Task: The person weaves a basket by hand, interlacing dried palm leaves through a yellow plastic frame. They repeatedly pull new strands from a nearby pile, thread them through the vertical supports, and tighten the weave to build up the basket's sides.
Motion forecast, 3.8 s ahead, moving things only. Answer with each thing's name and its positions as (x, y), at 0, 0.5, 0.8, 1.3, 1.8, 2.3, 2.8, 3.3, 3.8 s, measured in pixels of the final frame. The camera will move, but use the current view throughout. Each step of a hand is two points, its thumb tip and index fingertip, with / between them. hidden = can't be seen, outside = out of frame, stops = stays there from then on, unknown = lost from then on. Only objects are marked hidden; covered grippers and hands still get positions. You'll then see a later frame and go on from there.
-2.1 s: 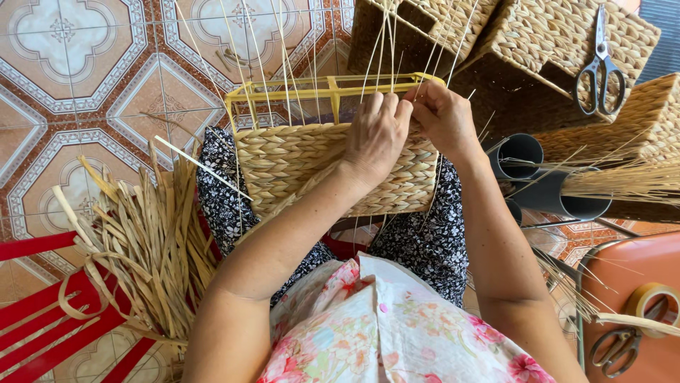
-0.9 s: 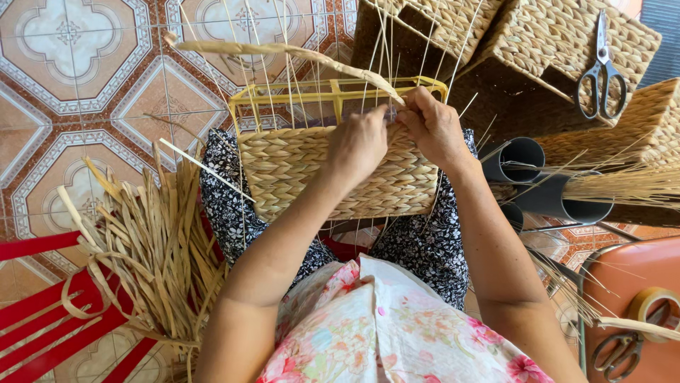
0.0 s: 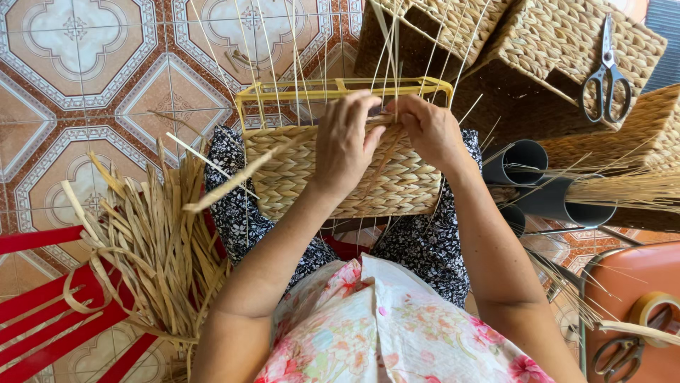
long dried palm leaf strand: (253, 168) (271, 163) (274, 168) (377, 110) (410, 69) (352, 193) (312, 229) (326, 103) (344, 84)
short dried palm leaf strand: (378, 170) (396, 139) (400, 130) (390, 105) (380, 79) (365, 123) (354, 125) (343, 127) hidden
left hand: (383, 124)/(376, 98) (383, 141)/(387, 113) (386, 143)/(379, 122) (375, 102)/(367, 100) (388, 105)/(388, 98) (355, 118)/(356, 114) (348, 137)/(354, 119) (377, 173)/(364, 162) (373, 106)/(373, 104)
right hand: (404, 113)/(396, 112) (402, 108)/(405, 105) (419, 100)/(414, 103) (384, 118)/(382, 110) (397, 108)/(396, 104) (383, 120)/(383, 115) (387, 112)/(379, 106) (370, 113)/(376, 108) (385, 111)/(384, 101)

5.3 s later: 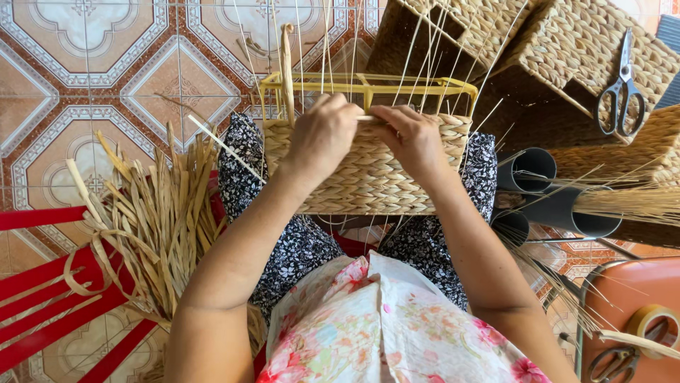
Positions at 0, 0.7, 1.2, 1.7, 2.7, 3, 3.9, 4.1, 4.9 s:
partly woven basket on yellow frame: (364, 149) (368, 150) (368, 151) (365, 150) (386, 141) (389, 138) (383, 141) (379, 143) (376, 148)
long dried palm leaf strand: (287, 80) (372, 200) (356, 200) (343, 194) (351, 198) stops
short dried palm leaf strand: (368, 118) (369, 93) (365, 112) (362, 130) hidden hidden hidden hidden hidden
dried palm leaf strand: hidden hidden hidden hidden hidden hidden (70, 171) (24, 268) (277, 188)
left hand: (357, 118)/(354, 117) (365, 144)/(356, 147) (365, 106)/(371, 108) (347, 122)/(354, 121) (283, 203)/(274, 184) (239, 208)/(239, 195) (81, 178)/(78, 178) outside (371, 124)/(364, 120)
right hand: (374, 126)/(374, 110) (385, 105)/(382, 113) (379, 122)/(375, 116) (462, 133)/(458, 121) (485, 129)/(478, 125) (490, 130)/(479, 127) (483, 126)/(480, 114) (478, 125)/(475, 113) (385, 120)/(388, 110)

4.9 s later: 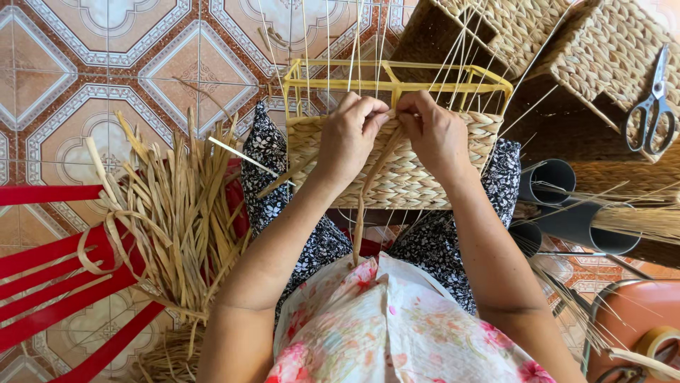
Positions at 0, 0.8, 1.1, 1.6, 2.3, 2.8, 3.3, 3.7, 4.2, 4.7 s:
long dried palm leaf strand: (363, 191) (364, 203) (364, 196) (325, 182) (344, 164) (349, 170) (277, 148) (321, 68) (316, 84) (277, 120)
dried palm leaf strand: (289, 176) hidden hidden (375, 120) (346, 29) (275, 120) (275, 140) (275, 156) (277, 164) (274, 167)
left hand: (388, 116)/(382, 112) (385, 113)/(381, 106) (387, 113)/(374, 101) (366, 129)/(360, 123) (384, 86)/(383, 93) (340, 119)/(337, 119) (359, 105)/(355, 102) (366, 111)/(351, 116) (372, 125)/(367, 109) (329, 124)/(334, 107)
right hand: (403, 113)/(407, 104) (407, 106)/(410, 97) (409, 110)/(409, 100) (405, 112)/(398, 98) (398, 99)/(398, 101) (388, 107)/(386, 105) (371, 114)/(368, 101) (373, 100)/(375, 95) (375, 100)/(372, 100) (378, 90)/(381, 83)

